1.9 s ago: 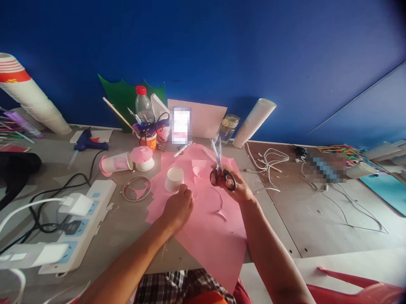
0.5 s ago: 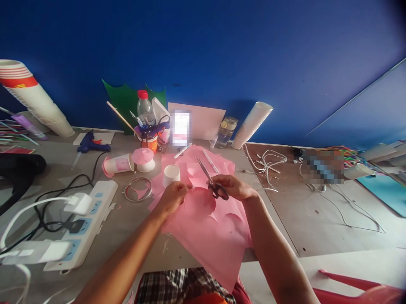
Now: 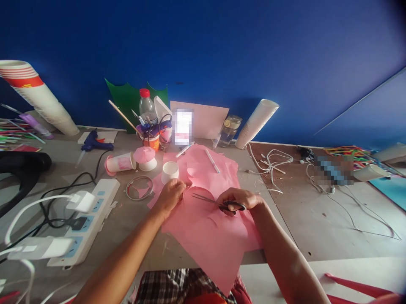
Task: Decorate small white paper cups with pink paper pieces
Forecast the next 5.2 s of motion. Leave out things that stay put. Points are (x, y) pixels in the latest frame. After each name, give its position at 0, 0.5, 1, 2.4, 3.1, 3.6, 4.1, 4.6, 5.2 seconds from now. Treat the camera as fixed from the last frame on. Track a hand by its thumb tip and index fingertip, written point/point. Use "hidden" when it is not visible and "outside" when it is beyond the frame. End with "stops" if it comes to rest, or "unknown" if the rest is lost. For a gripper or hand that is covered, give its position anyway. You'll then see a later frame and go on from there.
black-handled scissors: (222, 203) (215, 199) (213, 198) (209, 197) (218, 186) (228, 175) (227, 175) (227, 174) (229, 172)
thin pink paper strip: (186, 190) (186, 195) (187, 195) (189, 197) (186, 199) (190, 191) hidden hidden hidden
left hand: (187, 187)/(183, 191) (187, 187)/(181, 191) (190, 188)/(184, 192) (191, 189)/(186, 192) (188, 186)/(185, 190) (191, 191)/(193, 190) (192, 197)/(194, 201) (195, 195)/(191, 203) (209, 227)/(215, 214)
right hand: (230, 209)/(219, 212) (220, 204)/(213, 207) (215, 201)/(209, 205) (212, 199)/(212, 206) (227, 190)/(210, 189) (237, 177)/(219, 174) (235, 177)/(218, 175) (235, 175)/(218, 174) (234, 175)/(221, 171)

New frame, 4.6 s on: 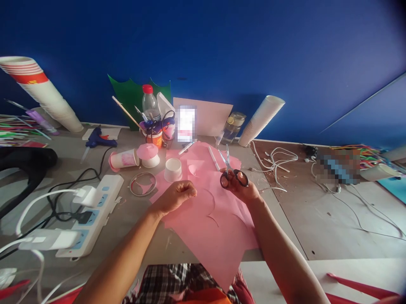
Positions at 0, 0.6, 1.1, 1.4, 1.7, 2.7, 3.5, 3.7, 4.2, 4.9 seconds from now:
black-handled scissors: (230, 171) (232, 169) (243, 164) (240, 165) (240, 166) (231, 170) (232, 171) (231, 170) (226, 172) (231, 177)
pink paper piece with round cutouts: (216, 179) (216, 179) (227, 189) (228, 188) (223, 186) (222, 184) (212, 179) (209, 179) (206, 183) (203, 185)
large pink paper sheet: (211, 230) (211, 230) (210, 229) (210, 230) (207, 226) (202, 218) (206, 220) stops
left hand: (198, 191)/(194, 199) (212, 223)/(218, 210) (205, 211)/(207, 206) (210, 218)/(217, 206) (208, 214)/(210, 205) (204, 202)/(200, 190) (212, 209)/(219, 195) (220, 223)/(224, 196) (204, 195)/(204, 194) (196, 210)/(206, 200)
right hand: (238, 172)/(221, 171) (237, 172)/(224, 168) (245, 167)/(236, 163) (242, 168)/(233, 164) (241, 168)/(233, 165) (228, 172)/(225, 170) (237, 171)/(226, 171) (235, 172)/(223, 171) (227, 174)/(219, 172) (243, 181)/(221, 177)

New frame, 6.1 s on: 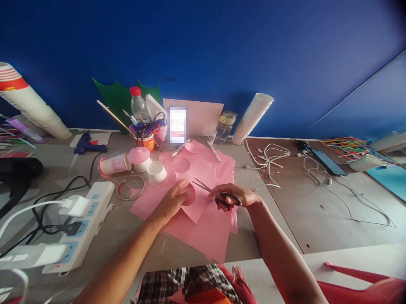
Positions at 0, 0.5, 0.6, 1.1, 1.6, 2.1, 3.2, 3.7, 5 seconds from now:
black-handled scissors: (217, 195) (219, 199) (220, 200) hidden (209, 181) (208, 181) (208, 174) (202, 183) (199, 178)
short white paper cup: (157, 172) (157, 172) (157, 172) (157, 172) (157, 172) (157, 172) (157, 172) (157, 172) (164, 175)
pink paper piece with round cutouts: (196, 189) (195, 187) (195, 187) (197, 191) (195, 196) (192, 196) (192, 194) (183, 200) (183, 200)
left hand: (191, 193)/(190, 178) (186, 196)/(187, 176) (186, 196)/(187, 176) (187, 193)/(191, 185) (189, 188)/(190, 188) (186, 188)/(187, 183) (192, 202)/(196, 195) (193, 199)/(195, 200) (167, 174)/(163, 166)
right hand: (227, 200)/(210, 198) (232, 203)/(213, 202) (232, 202)/(214, 202) (225, 183)/(214, 176) (212, 186)/(206, 175) (210, 185)/(204, 176) (215, 182)/(210, 174) (212, 186)/(209, 175) (214, 135)/(216, 128)

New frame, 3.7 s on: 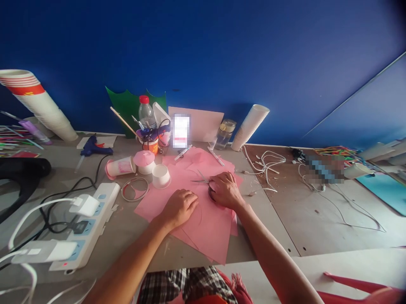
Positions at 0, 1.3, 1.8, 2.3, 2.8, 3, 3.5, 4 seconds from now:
short white paper cup: (161, 176) (169, 177) (177, 180) stops
white glue stick: (213, 144) (213, 144) (218, 137) (192, 184) (191, 185) (190, 186) (193, 192) (191, 192)
left hand: (196, 201)/(197, 202) (171, 177)/(168, 169) (178, 182)/(169, 168) (185, 191)/(186, 183) (185, 191)/(186, 185) (183, 191)/(184, 186) (195, 197)/(193, 190) (192, 197)/(194, 191)
right hand: (213, 189)/(210, 179) (215, 141)/(216, 134) (216, 138)/(216, 138) (202, 175)/(199, 178) (202, 175)/(197, 181) (200, 176)/(196, 181) (193, 188)/(192, 188) (191, 189)/(191, 188)

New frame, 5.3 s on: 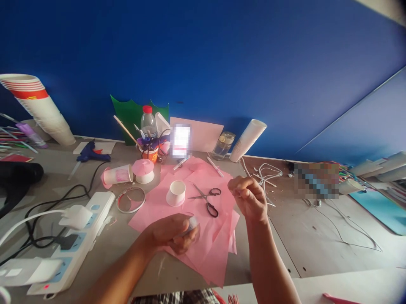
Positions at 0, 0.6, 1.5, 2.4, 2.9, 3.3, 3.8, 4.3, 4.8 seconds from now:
white glue stick: (192, 224) (191, 208) (197, 199) (195, 202) stops
left hand: (188, 224)/(190, 240) (191, 225)/(201, 210) (197, 206)/(196, 207) (200, 213)/(197, 215) (200, 219)/(196, 217) (198, 215)/(204, 219) (200, 216)/(200, 218) (202, 219)/(199, 217) (200, 219)/(195, 215)
right hand: (234, 190)/(230, 193) (200, 201)/(196, 197) (200, 199)/(193, 195) (194, 199)/(197, 200) (194, 203)/(196, 202) (197, 202)/(197, 202) (194, 203)/(197, 202) stops

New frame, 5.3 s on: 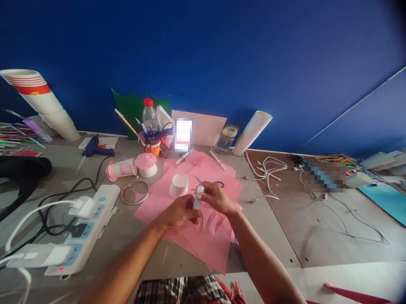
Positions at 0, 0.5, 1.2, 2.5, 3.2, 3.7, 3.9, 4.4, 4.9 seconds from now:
white glue stick: (199, 197) (198, 197) (199, 197) (198, 193) (198, 194) (196, 191) (194, 190) (198, 193) (192, 188)
left hand: (203, 212)/(198, 208) (204, 212)/(199, 209) (204, 212)/(203, 210) (201, 202)/(200, 210) (202, 203)/(200, 210) (201, 200)/(200, 205) (199, 200)/(201, 204) (201, 205)/(204, 211) (194, 199)/(199, 203)
right hand: (196, 196)/(200, 196) (195, 196)/(200, 197) (196, 196)/(200, 196) (195, 191)/(199, 197) (196, 191)/(195, 192) (204, 182)/(198, 177) (216, 172)/(204, 184) (213, 174)/(209, 183) (202, 195)/(192, 186)

